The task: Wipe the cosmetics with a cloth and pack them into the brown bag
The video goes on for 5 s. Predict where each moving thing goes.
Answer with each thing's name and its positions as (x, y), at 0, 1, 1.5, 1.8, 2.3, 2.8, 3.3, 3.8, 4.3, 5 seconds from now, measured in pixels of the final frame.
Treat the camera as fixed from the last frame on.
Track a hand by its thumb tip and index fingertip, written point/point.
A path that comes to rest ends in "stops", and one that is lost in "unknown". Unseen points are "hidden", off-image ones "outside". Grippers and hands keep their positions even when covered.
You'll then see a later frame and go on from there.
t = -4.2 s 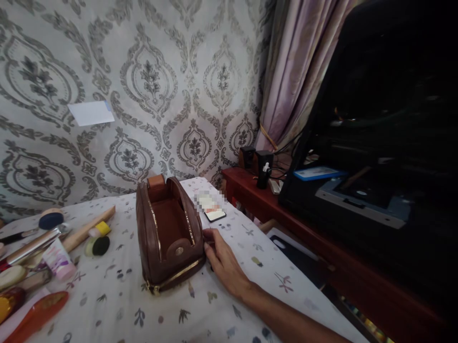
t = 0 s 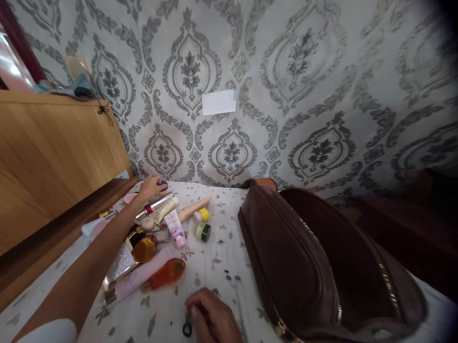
small jar with dark green lid: (203, 232) (203, 232) (203, 232) (203, 232) (199, 227) (194, 236) stops
right hand: (194, 305)/(187, 315) (193, 310)/(186, 323) (193, 313)/(186, 324) (193, 313)/(185, 325) (193, 315)/(186, 327) (191, 314)/(185, 326) (189, 317)/(183, 329) (187, 314)/(183, 327) (181, 316)/(181, 325) (179, 318)/(180, 326)

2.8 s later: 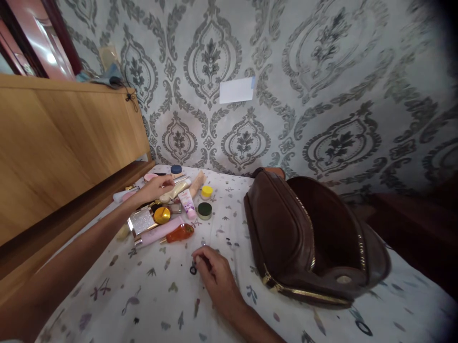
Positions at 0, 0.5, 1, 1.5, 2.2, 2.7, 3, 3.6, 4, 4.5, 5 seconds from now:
small white cloth: hidden hidden hidden hidden (88, 206) hidden hidden hidden hidden (194, 223) hidden
red jar with gold lid: (162, 214) (162, 214) (162, 214) (162, 214) (162, 214) (162, 214) (162, 214) (164, 212) (166, 214) (201, 223) (201, 224)
left hand: (175, 187)/(174, 188) (207, 197)/(213, 187) (205, 194)/(207, 183) (133, 209)/(139, 206) (80, 200)/(81, 207) (134, 213)/(128, 212) (142, 223)/(134, 219) (166, 223)/(164, 209) (160, 214)/(164, 211) (203, 230)/(201, 219) (146, 217)/(136, 212)

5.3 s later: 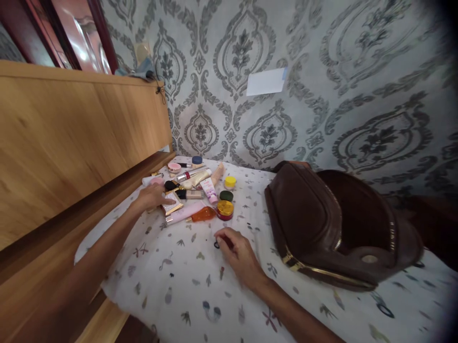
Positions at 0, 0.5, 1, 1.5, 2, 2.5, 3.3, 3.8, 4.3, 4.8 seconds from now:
square glittery compact with gold trim: (172, 203) (173, 203) (161, 182) (210, 225) (239, 244) (242, 244) (244, 241) (247, 253) (242, 246) (242, 246)
small white cloth: hidden hidden hidden (187, 219) (176, 213) (182, 210) (194, 205) (250, 225) (238, 219) (232, 217)
left hand: (175, 200)/(166, 196) (176, 207)/(170, 194) (162, 179)/(155, 175) (206, 215)/(204, 208) (175, 216)/(177, 210) (198, 218)/(198, 213) (195, 205)/(192, 200) (255, 221)/(255, 228) (239, 215)/(243, 222) (238, 219)/(236, 223)
right hand: (219, 238)/(215, 242) (193, 235)/(186, 232) (190, 229)/(181, 226) (226, 216)/(206, 214) (247, 233)/(234, 228) (258, 232)/(239, 226) (261, 232)/(238, 224) (256, 235)/(244, 232) (257, 236)/(241, 227) (258, 236)/(240, 227)

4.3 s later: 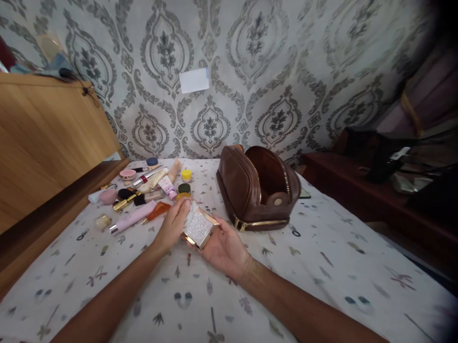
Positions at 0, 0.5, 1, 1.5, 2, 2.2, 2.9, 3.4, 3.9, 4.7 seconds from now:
square glittery compact with gold trim: (198, 227) (199, 226) (202, 237) (201, 219) (204, 221) (206, 218) (199, 215) (200, 212) (200, 216) (202, 212)
small white cloth: (190, 204) (185, 204) (199, 221) (211, 229) (193, 215) (192, 218) (182, 222) (182, 227) (184, 230) (183, 235)
left hand: (189, 200)/(196, 206) (190, 204)/(191, 208) (202, 219)/(206, 215) (208, 230)/(217, 219) (195, 213)/(200, 201) (196, 219)/(204, 201) (179, 201)/(188, 198) (179, 211)/(181, 199) (185, 201)/(190, 202) (192, 205)/(193, 201)
right hand: (209, 214)/(195, 211) (210, 213)/(194, 211) (204, 214)/(192, 223) (206, 215)/(202, 217) (220, 207)/(200, 206) (219, 208)/(204, 206) (211, 212)/(206, 209) (209, 217)/(210, 211) (202, 223)/(199, 220) (209, 213)/(210, 212)

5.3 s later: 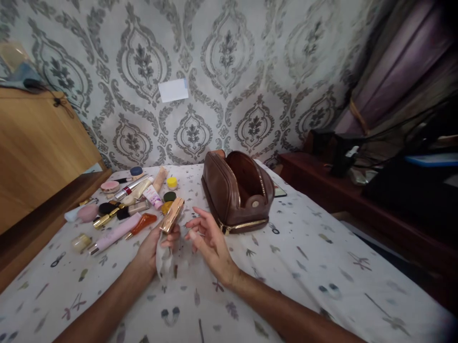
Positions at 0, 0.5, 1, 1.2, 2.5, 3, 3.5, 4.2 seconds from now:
square glittery compact with gold trim: (172, 216) (176, 219) (195, 218) (220, 205) hidden hidden hidden (239, 182)
small white cloth: (164, 258) (163, 254) (172, 247) (188, 236) (226, 191) (226, 195) (225, 199) (227, 204)
left hand: (175, 222)/(173, 224) (172, 212)/(171, 223) (185, 203)/(180, 203) (202, 182)/(197, 187) (228, 198)/(233, 195) (227, 203)/(233, 200) (227, 205)/(232, 202) (229, 211)/(239, 201)
right hand: (190, 230)/(193, 209) (187, 235)/(188, 214) (200, 242)/(202, 203) (226, 227)/(224, 191) unknown

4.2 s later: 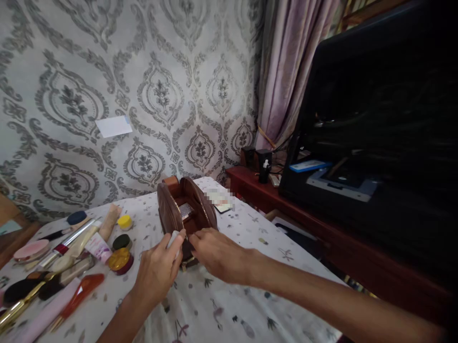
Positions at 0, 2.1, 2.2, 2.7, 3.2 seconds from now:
small white cloth: (174, 238) (172, 240) (173, 240) (161, 264) hidden
left hand: (176, 245)/(185, 231) (174, 248)/(183, 234) (174, 248)/(183, 234) (150, 285)/(160, 266) (146, 287)/(153, 281)
right hand: (197, 251)/(192, 247) (175, 206)/(175, 208) (180, 207)/(178, 211) (187, 247)/(174, 241) (108, 289)/(96, 294)

